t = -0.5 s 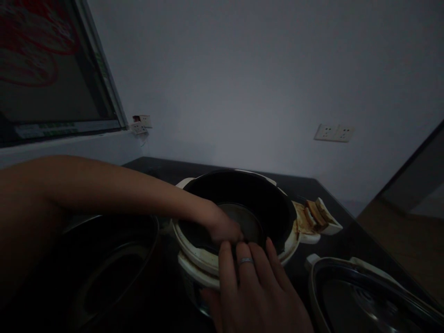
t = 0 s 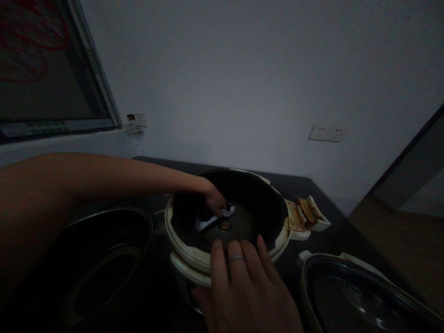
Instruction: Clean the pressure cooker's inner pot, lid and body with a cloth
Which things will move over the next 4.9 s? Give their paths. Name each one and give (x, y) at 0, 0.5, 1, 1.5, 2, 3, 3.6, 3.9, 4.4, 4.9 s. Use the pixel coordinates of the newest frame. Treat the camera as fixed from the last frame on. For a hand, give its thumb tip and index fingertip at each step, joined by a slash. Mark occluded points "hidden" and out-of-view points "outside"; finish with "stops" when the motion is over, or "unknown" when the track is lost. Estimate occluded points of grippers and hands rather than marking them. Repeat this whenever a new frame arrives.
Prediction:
dark cloth with light gray trim: (215, 216) (236, 238) (215, 211) (186, 164) (174, 238) (189, 265) (248, 275) (185, 278) (174, 267) (241, 284)
left hand: (219, 218)/(214, 220) (237, 239)/(241, 245) (219, 210)/(217, 212) (185, 168)/(181, 173) (163, 261)/(169, 245) (181, 300)/(201, 265) (257, 324)/(274, 306) (182, 293)/(209, 294) (184, 295)/(180, 281) (245, 329)/(265, 308)
right hand: (190, 269)/(210, 241) (205, 269)/(212, 241) (195, 273)/(211, 245) (221, 264)/(217, 245) (228, 272)/(219, 251) (262, 280)/(256, 244) (296, 303)/(264, 253) (291, 301)/(264, 254) (288, 297)/(265, 255) (287, 306)/(261, 254)

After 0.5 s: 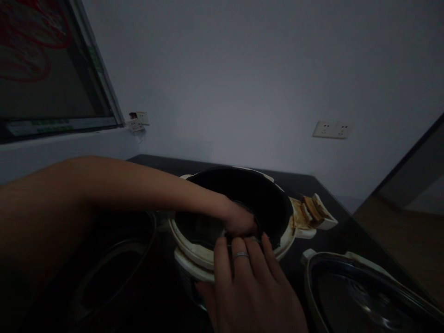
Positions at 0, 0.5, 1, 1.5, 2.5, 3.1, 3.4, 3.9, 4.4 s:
dark cloth with light gray trim: (239, 236) (218, 209) (188, 161) (177, 235) (192, 262) (252, 273) (189, 275) (178, 264) (245, 282)
left hand: (241, 237)/(244, 243) (222, 207)/(220, 210) (188, 165)/(183, 170) (167, 258)/(172, 242) (185, 297)/(205, 263) (262, 322)/(279, 304) (186, 289)/(213, 291) (188, 292)/(184, 278) (249, 326)/(269, 306)
right hand: (209, 267)/(216, 239) (199, 271)/(214, 243) (225, 262)/(221, 243) (232, 270)/(223, 249) (267, 278)/(261, 242) (303, 302)/(269, 251) (298, 300)/(269, 252) (295, 297)/(270, 254) (293, 305)/(266, 253)

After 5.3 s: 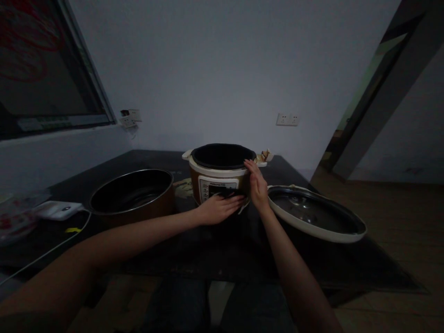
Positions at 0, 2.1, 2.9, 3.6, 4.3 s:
dark cloth with light gray trim: (231, 196) (204, 204) (199, 183) (218, 188) (221, 187)
left hand: (230, 210)/(241, 206) (203, 200)/(203, 193) (207, 183)/(195, 174) (224, 200)/(230, 184) (222, 200)/(231, 182)

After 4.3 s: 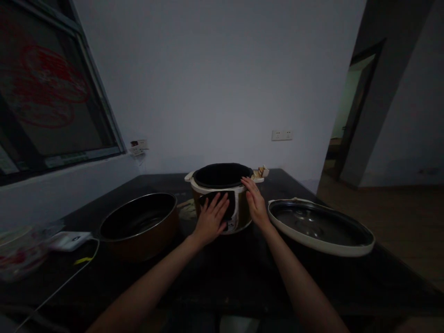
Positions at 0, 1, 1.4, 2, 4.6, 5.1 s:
dark cloth with light gray trim: (221, 205) (223, 207) (222, 216) (211, 206) hidden (193, 204)
left hand: (223, 219)/(230, 200) (219, 217)/(233, 205) (216, 230)/(230, 225) (212, 220)/(219, 207) unknown
right hand: (246, 192)/(240, 180) (247, 192)/(240, 180) (247, 192)/(240, 181) (246, 192)/(240, 181) (199, 185)/(208, 188) (200, 185)/(208, 188)

